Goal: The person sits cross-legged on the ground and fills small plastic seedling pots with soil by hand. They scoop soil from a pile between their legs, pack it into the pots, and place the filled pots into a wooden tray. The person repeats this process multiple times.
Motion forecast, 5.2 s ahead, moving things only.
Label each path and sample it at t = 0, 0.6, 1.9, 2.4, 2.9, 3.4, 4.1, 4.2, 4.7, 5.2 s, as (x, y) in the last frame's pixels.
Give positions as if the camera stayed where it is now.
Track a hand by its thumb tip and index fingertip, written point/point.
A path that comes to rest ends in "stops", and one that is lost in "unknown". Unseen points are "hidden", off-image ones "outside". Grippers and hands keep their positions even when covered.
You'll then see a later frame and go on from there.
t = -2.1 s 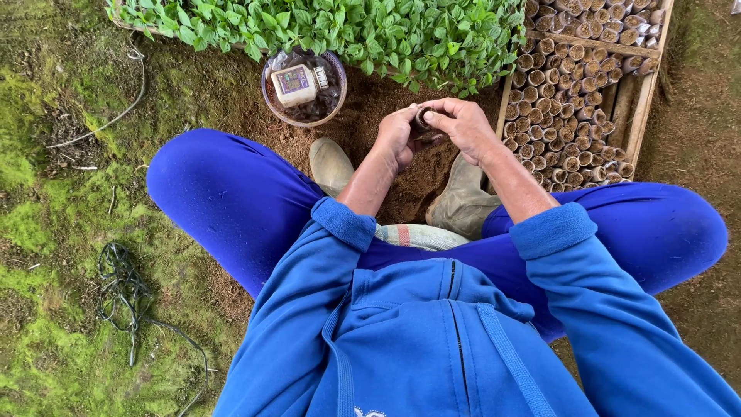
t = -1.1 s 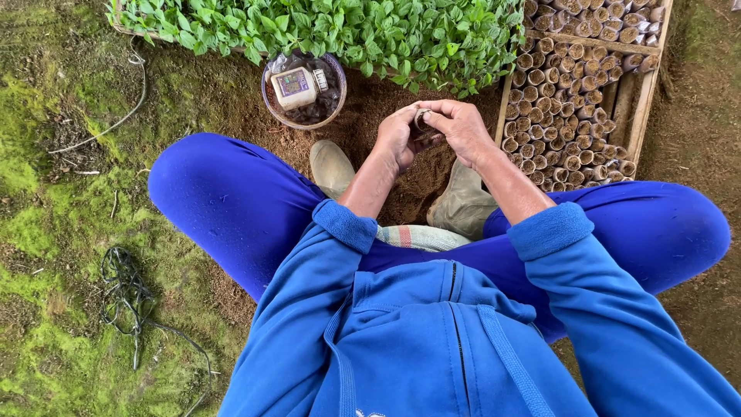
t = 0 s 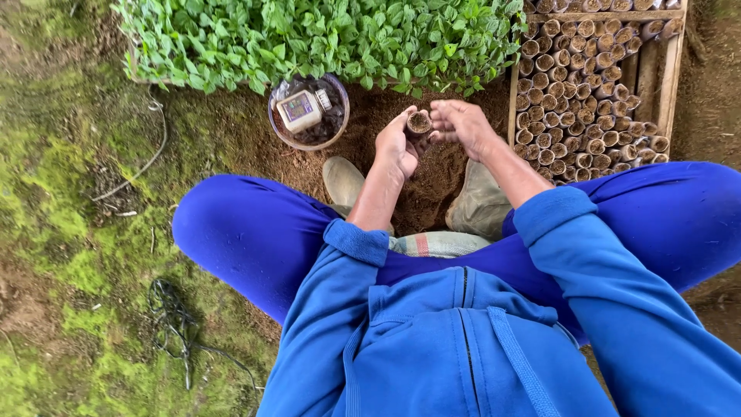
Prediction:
soil-filled plastic seedling pot: (419, 123) (413, 118) (419, 138) (424, 132) (424, 128) (422, 129) (421, 135) (422, 135) (425, 131) (429, 137)
left hand: (399, 113)/(410, 109) (394, 103)/(408, 100) (406, 120)/(418, 121) (411, 112)/(424, 114) (410, 109)/(424, 107) (409, 112)/(419, 108) (411, 116)/(422, 113) (411, 117)/(422, 114) (411, 112)/(421, 112) (417, 116)/(427, 115)
right hand: (440, 103)/(431, 102) (413, 180)/(413, 179) (449, 128)/(435, 119) (432, 119)/(428, 111) (428, 118)/(425, 109) (429, 121)/(424, 110) (426, 128)/(422, 117) (425, 129)/(423, 117) (432, 127)/(429, 116) (428, 121)/(428, 120)

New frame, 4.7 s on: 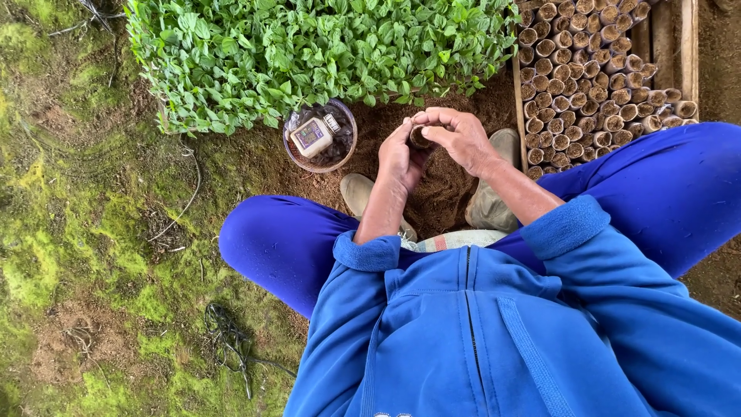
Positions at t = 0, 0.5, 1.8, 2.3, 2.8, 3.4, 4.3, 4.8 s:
left hand: (406, 120)/(416, 119) (413, 122)/(424, 119) (408, 121)/(422, 116) (406, 122)/(417, 113) (410, 122)/(421, 115) (405, 123)/(416, 116) (387, 113)/(417, 116) (385, 109)/(423, 123)
right hand: (421, 132)/(417, 122) (415, 128)/(416, 127) (423, 129)/(423, 125) (413, 140)/(417, 125) (417, 129)/(417, 126) (420, 138)/(415, 122) (424, 161)/(408, 119) (434, 158)/(407, 129)

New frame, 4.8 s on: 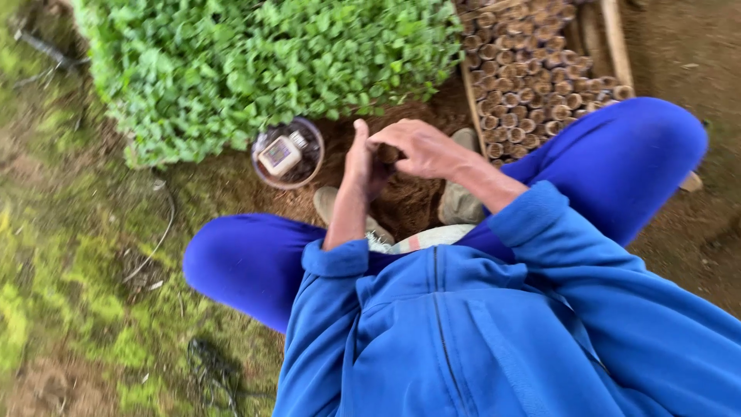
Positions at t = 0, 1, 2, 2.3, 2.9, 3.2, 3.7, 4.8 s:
soil-filled plastic seedling pot: (388, 155) (392, 146) outside (590, 11) (579, 28) (570, 32) (559, 40) (557, 47)
left hand: (352, 124)/(390, 134) (360, 117)/(398, 127) (432, 78)/(421, 55) (461, 142)/(467, 120) (425, 164)/(421, 149) (419, 168)/(410, 150) (415, 167)/(403, 152) (410, 165)/(399, 149)
right hand: (401, 162)/(372, 138) (386, 159)/(386, 132) outside (559, 37)/(572, 30) (555, 48)/(569, 47) (549, 55)/(563, 52) (547, 70)/(553, 58) (544, 78)/(551, 63)

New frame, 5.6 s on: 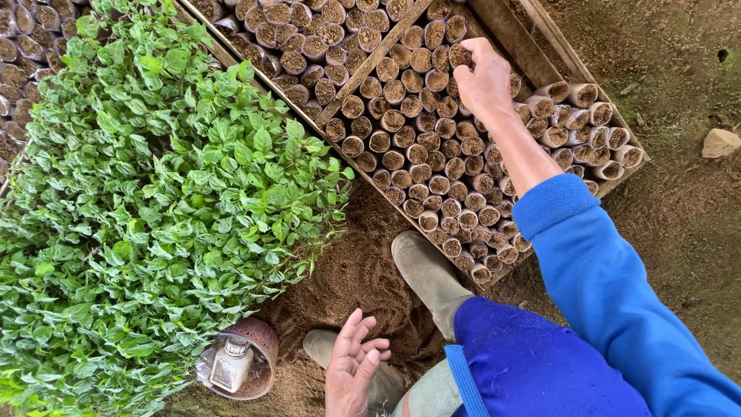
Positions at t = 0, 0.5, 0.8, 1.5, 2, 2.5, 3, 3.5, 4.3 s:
small clear plastic seedling bag: hidden hidden hidden hidden hidden hidden hidden (269, 354) (285, 347)
left hand: (378, 356)/(357, 315) (376, 353)/(356, 313) (368, 353)/(372, 329) (270, 414)/(215, 376) outside outside outside outside (264, 372)/(268, 362)
right hand: (465, 76)/(466, 44) (470, 73)/(475, 30) (426, 105)/(428, 78) (326, 224)/(304, 206) (261, 344)/(257, 320) (270, 350)/(277, 343) (289, 320)/(292, 314) (280, 353)/(276, 344) (299, 316)/(293, 305)

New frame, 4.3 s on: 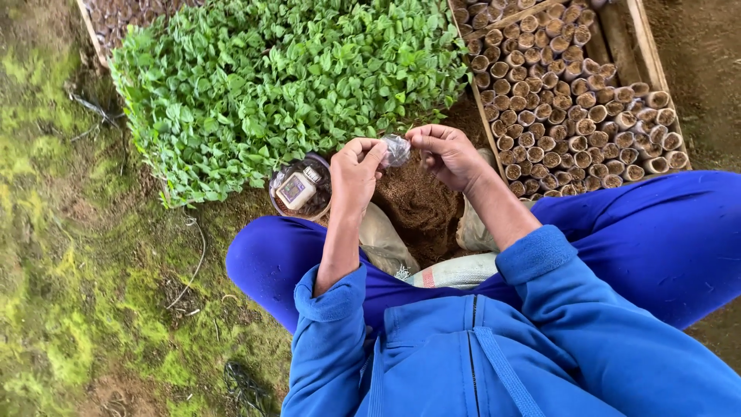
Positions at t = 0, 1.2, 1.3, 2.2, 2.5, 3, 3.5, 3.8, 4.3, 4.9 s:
small clear plastic seedling bag: (395, 151) (385, 165) (386, 164) (393, 160) (396, 165) (400, 160) (396, 169) (393, 167) (385, 170) (375, 166)
left hand: (383, 147)/(385, 146) (369, 166)/(375, 165) (371, 165)/(376, 165) (373, 160)/(379, 158) (386, 160)/(387, 160) (391, 167)/(391, 162) (389, 170)/(392, 167) (388, 173)/(394, 169) (371, 172)/(378, 173) (364, 168)/(369, 166)
right hand: (416, 139)/(412, 134) (400, 163)/(397, 156) (400, 163)/(399, 160) (408, 147)/(405, 153) (405, 151)/(406, 157) (411, 145)/(412, 153) (411, 153)/(416, 150) (398, 167)/(401, 163) (410, 158)/(406, 153) (411, 191)/(415, 166)

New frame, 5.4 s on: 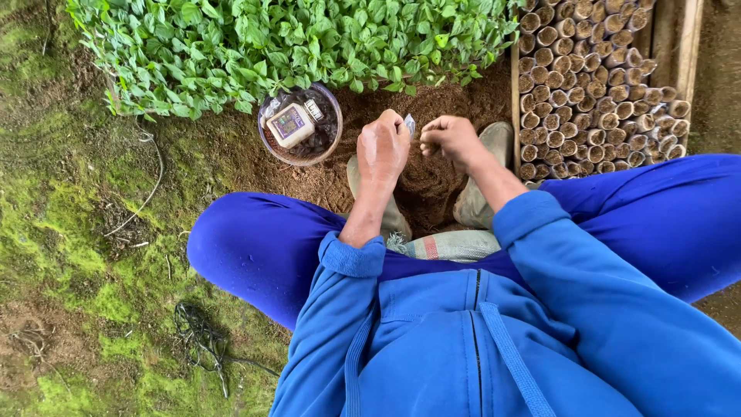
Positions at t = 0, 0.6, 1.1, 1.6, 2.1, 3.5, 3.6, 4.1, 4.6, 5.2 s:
small clear plastic seedling bag: (409, 127) (430, 137) (431, 141) (438, 145) (432, 147) (428, 148) (424, 149) (423, 146) (422, 141) (417, 140)
left hand: (399, 126)/(402, 131) (421, 137)/(424, 134) (426, 136)/(423, 133) (433, 141)/(433, 137) (418, 135)/(427, 144) (416, 132)/(421, 140) (415, 131)/(421, 139) (411, 129)/(416, 137) (406, 126)/(412, 135) (400, 126)/(404, 132)
right hand: (424, 138)/(424, 131) (445, 139)/(433, 119) (445, 150)/(435, 128) (439, 141)/(440, 129) (440, 146)/(436, 134) (447, 145)/(440, 138) (449, 152)/(434, 150) (433, 159)/(427, 149) (428, 149)/(426, 148) (420, 153)/(422, 150)

